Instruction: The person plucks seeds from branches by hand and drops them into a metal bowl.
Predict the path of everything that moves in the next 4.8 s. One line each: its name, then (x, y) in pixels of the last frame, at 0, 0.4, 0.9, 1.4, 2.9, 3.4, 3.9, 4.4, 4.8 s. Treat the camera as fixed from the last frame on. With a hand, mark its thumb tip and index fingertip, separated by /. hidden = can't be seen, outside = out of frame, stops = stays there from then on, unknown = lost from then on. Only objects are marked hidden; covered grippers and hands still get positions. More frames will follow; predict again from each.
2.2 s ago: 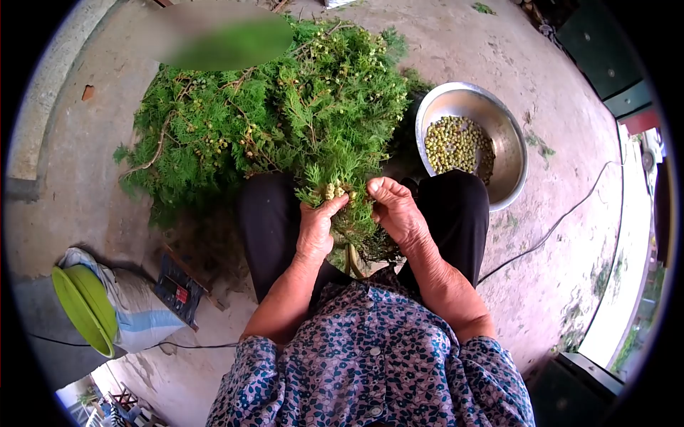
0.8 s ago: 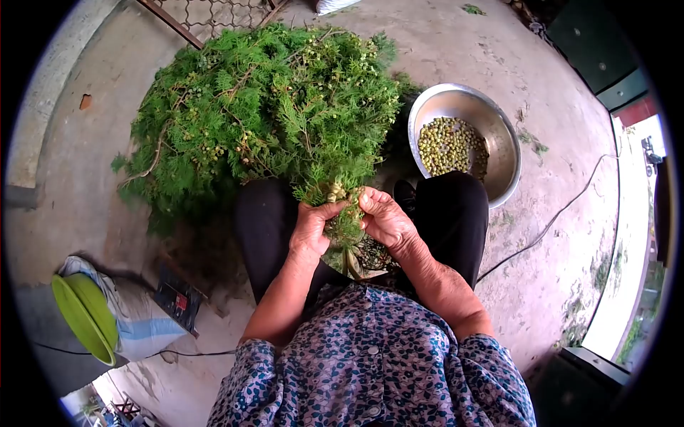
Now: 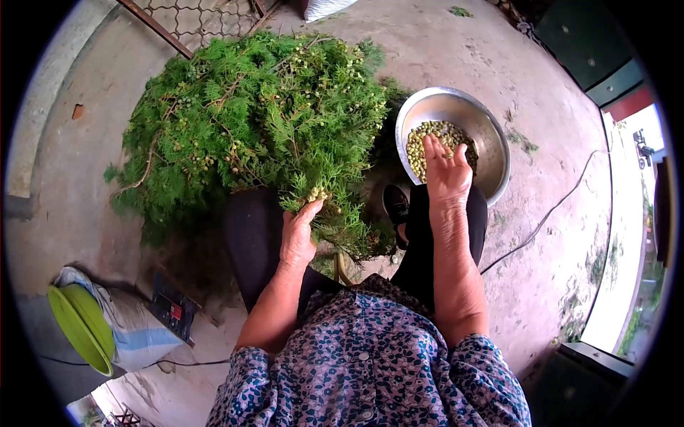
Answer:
left hand: (322, 222)/(313, 195) (327, 203)/(326, 193) (333, 208)/(331, 203) (333, 210)/(331, 205) (339, 210)/(336, 208) (325, 204)/(323, 195) (327, 206)/(327, 204) (278, 197)/(285, 196) (271, 187)/(283, 187)
right hand: (461, 146)/(441, 140) (416, 158)/(407, 152) (335, 209)/(338, 193) (352, 191)/(342, 195) (337, 204)/(343, 198) (365, 184)/(362, 183) (338, 206)/(334, 196) (438, 157)/(427, 152) (372, 221)/(369, 195)

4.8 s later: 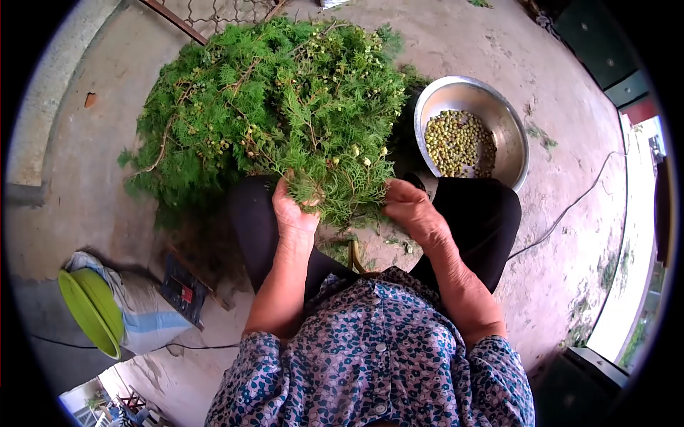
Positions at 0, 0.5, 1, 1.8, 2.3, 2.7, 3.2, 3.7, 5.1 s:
small leafy cypress branch: (344, 190) (347, 189) (358, 190) (355, 201) (359, 205) (363, 206) (359, 207) stops
left hand: (287, 171)/(298, 170) (294, 172)/(292, 166) (358, 189)/(350, 185) (353, 190)/(351, 192) (358, 196)/(351, 206) (354, 193)/(359, 196) (353, 193)/(358, 192) (355, 193)/(357, 195) (333, 180)/(337, 182)
right hand: (390, 208)/(387, 182) (373, 193)/(369, 190) (363, 199)/(365, 192) (361, 189)/(362, 173) (361, 188)/(363, 188) (379, 171)/(374, 173) (368, 179)/(364, 185) (369, 180)/(363, 182) (377, 178)/(372, 181)

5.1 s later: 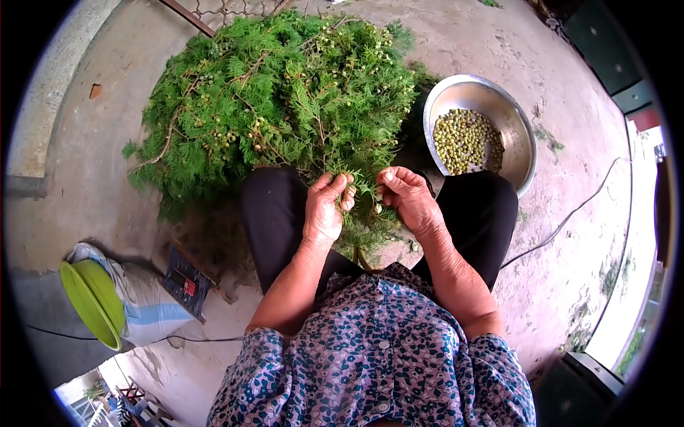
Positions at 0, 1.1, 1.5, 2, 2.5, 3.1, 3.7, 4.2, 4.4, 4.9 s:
left hand: (342, 176)/(346, 178) (359, 189)/(359, 184) (375, 198)/(372, 183) (370, 195)/(370, 196) (367, 195)/(366, 195) (365, 187)/(366, 186) (371, 188)/(371, 193) (373, 195)/(371, 197) (369, 190)/(368, 198) (375, 197)/(367, 207)
right hand: (386, 175)/(382, 177) (388, 184)/(388, 176) (387, 179)/(385, 175) (411, 156)/(406, 159) (373, 194)/(371, 182) (405, 159)/(399, 160) (384, 173)/(382, 177) (396, 164)/(393, 170) (405, 154)/(401, 157) (374, 176)/(374, 178)

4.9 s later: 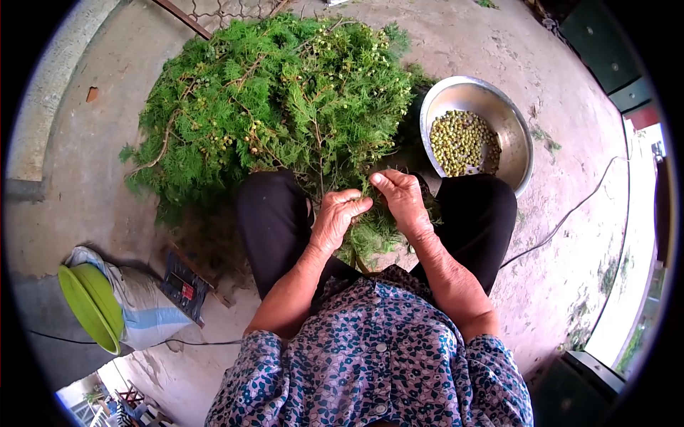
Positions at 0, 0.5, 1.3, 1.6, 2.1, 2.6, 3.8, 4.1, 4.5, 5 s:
small leafy cypress branch: (373, 211) (368, 198) (368, 203) (373, 199) (363, 154) (345, 112) (372, 126) (378, 128) (419, 154) (411, 178)
left hand: (372, 200)/(364, 211) (341, 181)/(346, 182) (338, 177)/(351, 177) (328, 182)/(335, 182) (275, 129)/(292, 130) (258, 64)/(273, 72) (303, 122)/(299, 112) (359, 153)/(357, 146) (391, 153)/(379, 167) (370, 147)/(357, 161)
right hand: (371, 179)/(371, 181) (476, 138)/(465, 138) (371, 186)/(370, 172) (448, 123)/(444, 120) (478, 135)/(481, 128) (357, 210)/(359, 203) (400, 181)/(403, 187) (400, 202)/(413, 207) (446, 211)/(453, 199) (439, 225)/(443, 216)

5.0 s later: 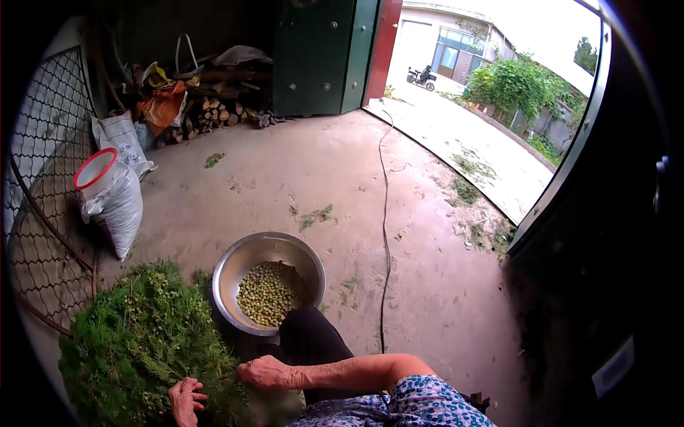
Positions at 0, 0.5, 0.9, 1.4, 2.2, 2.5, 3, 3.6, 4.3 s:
small leafy cypress branch: (208, 376) (239, 383) (242, 365) (280, 395) (407, 296) (517, 276) (515, 303) hidden hidden
left hand: (186, 375)/(194, 383) (180, 381)/(181, 379) (171, 371)/(172, 368) (167, 373)/(169, 370) (189, 361)/(189, 358) (193, 359)/(193, 356) (185, 370)/(186, 366) (143, 408)/(144, 401) (111, 405)/(113, 402)
right hand: (251, 380)/(249, 374) (265, 382)/(265, 380) (258, 335)/(261, 333) (276, 370)/(281, 367) (432, 312)/(429, 316) (524, 303)/(518, 309) (404, 315)/(402, 314) (206, 322)/(201, 318) (243, 402)/(245, 405)

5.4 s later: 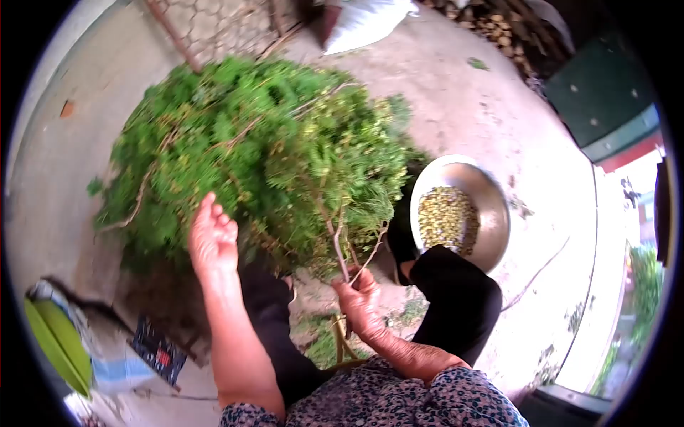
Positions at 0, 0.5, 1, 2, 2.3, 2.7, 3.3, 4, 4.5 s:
large forked cypress branch with cones: (333, 181) (332, 117) (329, 179) (322, 206) stops
short cypress sprig with cone cluster: hidden hidden hidden (367, 270) (367, 260) (310, 258) (227, 248) (233, 241) (236, 228)
left hand: (207, 199)/(211, 195) (276, 194)/(283, 191) (260, 191)/(267, 189) (264, 193)/(272, 188) (304, 229)/(302, 233) (301, 211)/(305, 208) (209, 214)/(218, 209) stops
right hand: (335, 279)/(343, 273) (336, 210)/(351, 177) (331, 244)/(334, 227) (371, 285)/(369, 285) (380, 268)/(374, 263) (314, 221)/(298, 210) (335, 282)/(332, 279) (344, 291)/(335, 288) (338, 268)/(335, 270)

